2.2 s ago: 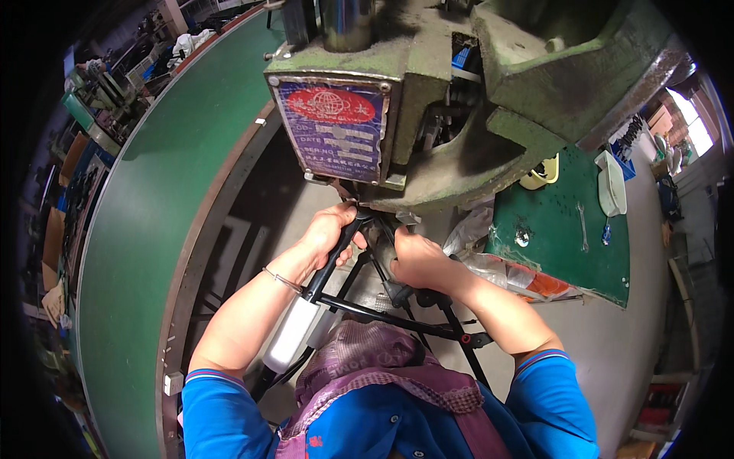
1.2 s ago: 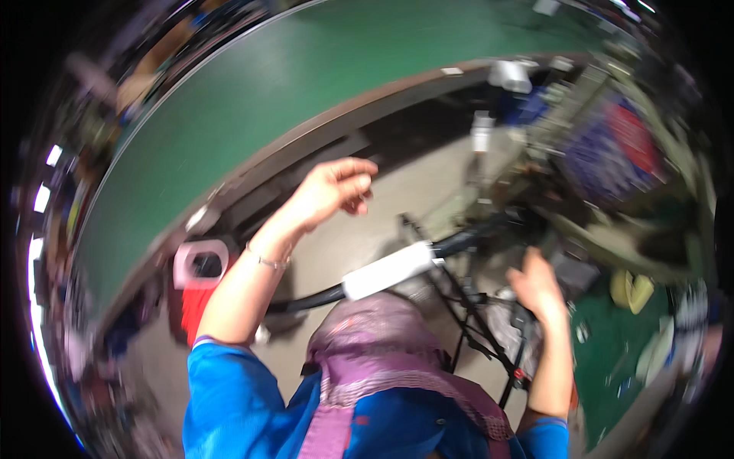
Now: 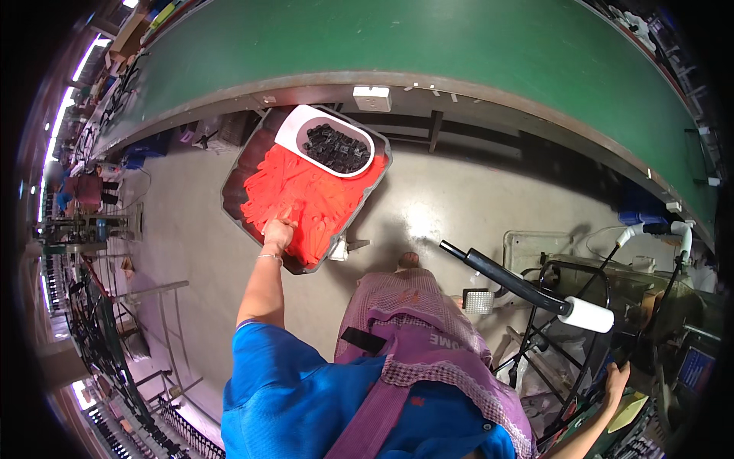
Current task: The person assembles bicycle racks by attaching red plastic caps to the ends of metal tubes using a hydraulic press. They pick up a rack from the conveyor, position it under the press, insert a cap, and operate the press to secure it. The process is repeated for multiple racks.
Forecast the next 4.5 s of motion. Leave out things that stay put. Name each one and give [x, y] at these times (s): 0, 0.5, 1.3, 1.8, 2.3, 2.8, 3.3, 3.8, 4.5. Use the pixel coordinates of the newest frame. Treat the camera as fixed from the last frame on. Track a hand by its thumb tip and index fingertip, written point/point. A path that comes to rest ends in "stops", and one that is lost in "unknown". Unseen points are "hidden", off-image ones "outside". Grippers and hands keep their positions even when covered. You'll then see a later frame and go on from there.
red plastic lever piece: [284, 215] [429, 147] [616, 305] [634, 298] [635, 294] [630, 296] [628, 296] [627, 295] [610, 282]
left hand: [297, 221]/[293, 225] [435, 153]/[434, 158] [611, 315]/[615, 315] [630, 310]/[633, 308] [635, 304]/[635, 301] [633, 294]/[633, 291] [631, 292]/[631, 290] [630, 292]/[630, 290] [565, 308]/[570, 302]
right hand: [611, 367]/[616, 358] [595, 369]/[610, 362] [589, 367]/[596, 368] [586, 365]/[592, 368] [578, 369]/[591, 370] [580, 374]/[595, 371] [580, 375]/[593, 372] [580, 376]/[593, 371] [567, 369]/[582, 364]

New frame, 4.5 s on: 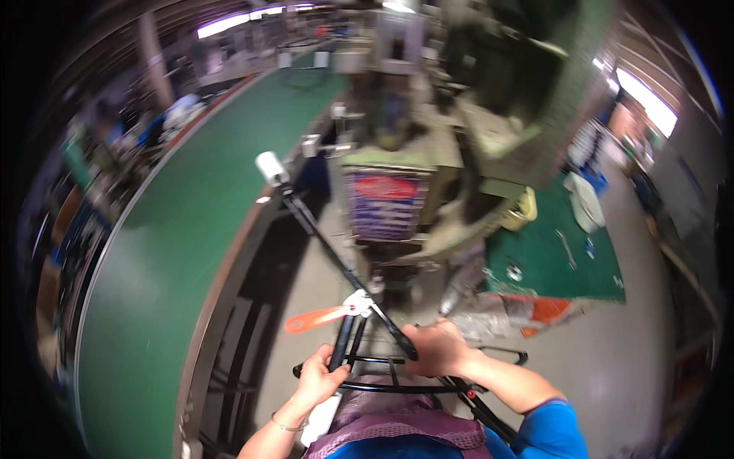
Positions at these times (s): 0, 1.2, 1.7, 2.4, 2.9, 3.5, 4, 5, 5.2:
black tubular metal rack frame with white sleeves: [373, 344] [225, 287] [44, 267] [85, 233] [102, 245] [120, 209] stops
red plastic lever piece: [321, 317] [48, 152] hidden [46, 277] [51, 271] [62, 252] [76, 232] stops
small metal washer: hidden hidden hidden hidden hidden hidden [501, 263] [371, 286] [371, 286]
left hand: [345, 369]/[340, 363] [89, 419]/[66, 377] unknown
right hand: [412, 362]/[411, 340] outside/[100, 397] unknown

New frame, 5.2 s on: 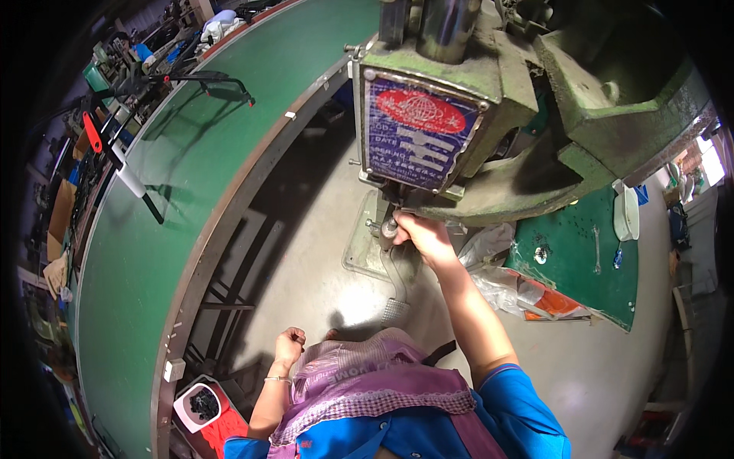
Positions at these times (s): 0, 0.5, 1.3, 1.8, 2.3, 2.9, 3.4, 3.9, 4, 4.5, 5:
small black plastic cap: hidden hidden hidden hidden hidden [183, 361] [189, 351] [180, 346] [184, 347] [194, 339] [185, 355]
small black plastic cap: hidden hidden hidden hidden hidden [188, 353] [191, 345] [182, 299] [184, 293] [187, 288] [183, 280]
left hand: [303, 338]/[303, 336] [303, 350]/[302, 346] [226, 411]/[221, 404] [218, 408]/[217, 405] [203, 401]/[207, 403] [185, 365]/[175, 355] [191, 354]/[187, 347] [181, 348]/[182, 345] [185, 349]/[185, 346] [193, 341]/[192, 338] [186, 353]/[188, 352]
right hand: [396, 213]/[394, 221] [412, 213]/[419, 219] [274, 334]/[283, 330] [250, 355]/[257, 349] [251, 351]/[259, 345] [192, 360]/[184, 348] [191, 349]/[189, 345] [187, 309]/[178, 298] [192, 301]/[180, 289] [191, 295]/[180, 283] [186, 285]/[177, 274]

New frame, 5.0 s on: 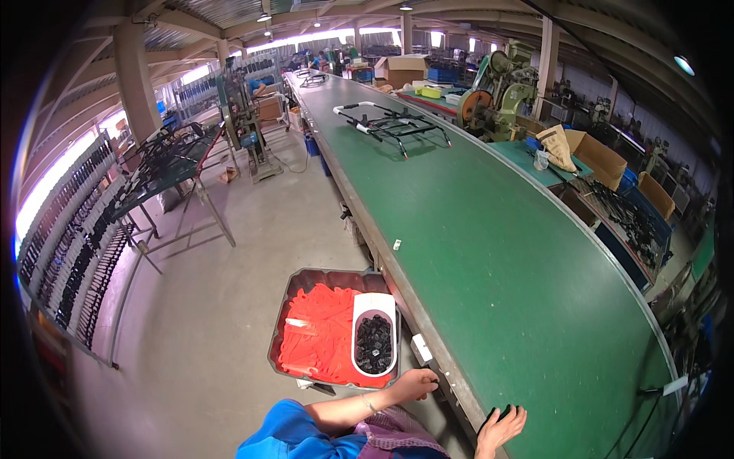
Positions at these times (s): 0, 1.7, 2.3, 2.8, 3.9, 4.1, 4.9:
left hand: [437, 387]/[437, 383] [449, 324]/[449, 315] stops

